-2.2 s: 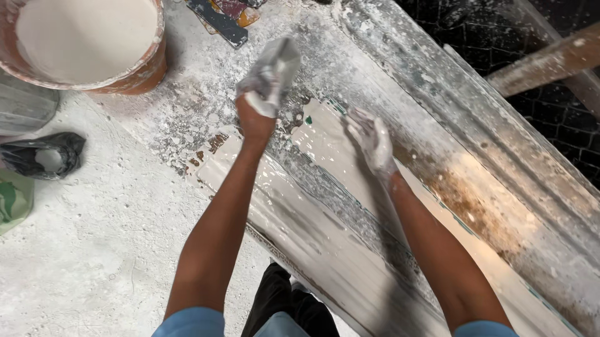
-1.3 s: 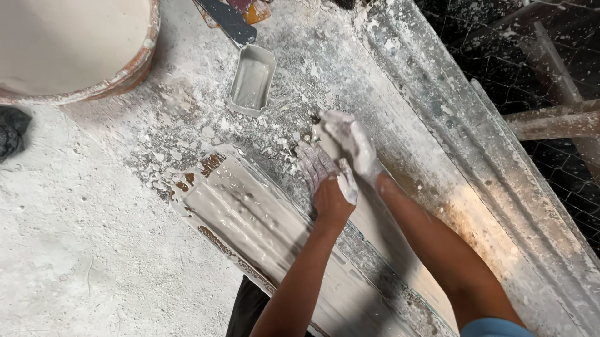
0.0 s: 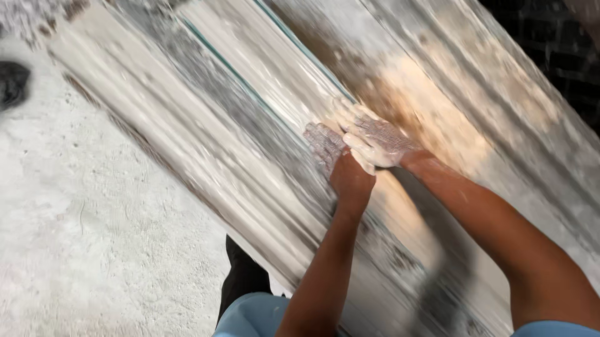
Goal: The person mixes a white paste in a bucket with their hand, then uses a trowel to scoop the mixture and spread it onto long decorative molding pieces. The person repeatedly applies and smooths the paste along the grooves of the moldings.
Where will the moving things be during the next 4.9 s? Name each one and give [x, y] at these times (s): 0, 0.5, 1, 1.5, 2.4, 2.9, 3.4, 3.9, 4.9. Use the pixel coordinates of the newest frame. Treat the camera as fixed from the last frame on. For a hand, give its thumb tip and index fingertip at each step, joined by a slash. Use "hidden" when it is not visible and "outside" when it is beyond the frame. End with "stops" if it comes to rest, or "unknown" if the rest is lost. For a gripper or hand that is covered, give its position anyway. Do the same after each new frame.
left hand: [366, 156]/[350, 144] [484, 305]/[473, 283] outside outside outside outside outside outside [79, 252]/[105, 205]
right hand: [345, 139]/[335, 111] [496, 313]/[482, 277] outside outside outside outside outside [523, 303]/[526, 322] [183, 62]/[195, 74]

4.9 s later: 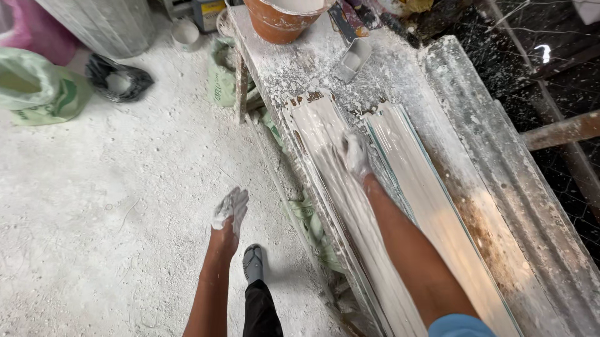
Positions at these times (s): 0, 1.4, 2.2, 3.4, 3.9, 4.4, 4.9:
left hand: [228, 215]/[235, 191] outside outside outside outside outside outside
right hand: [343, 128]/[342, 137] outside/[423, 327] outside outside outside outside outside

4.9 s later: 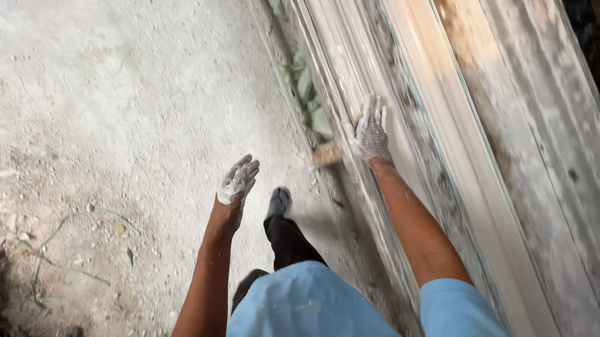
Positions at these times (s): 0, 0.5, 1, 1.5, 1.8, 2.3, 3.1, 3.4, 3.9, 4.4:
left hand: [242, 173]/[249, 158] [217, 65]/[228, 57] outside outside [236, 19]/[235, 14] [284, 145]/[281, 118] [317, 260]/[311, 233] outside/[338, 308] outside outside
right hand: [343, 123]/[372, 95] outside outside outside [304, 51]/[313, 23] [345, 183]/[353, 158] [393, 309]/[402, 286] outside outside outside

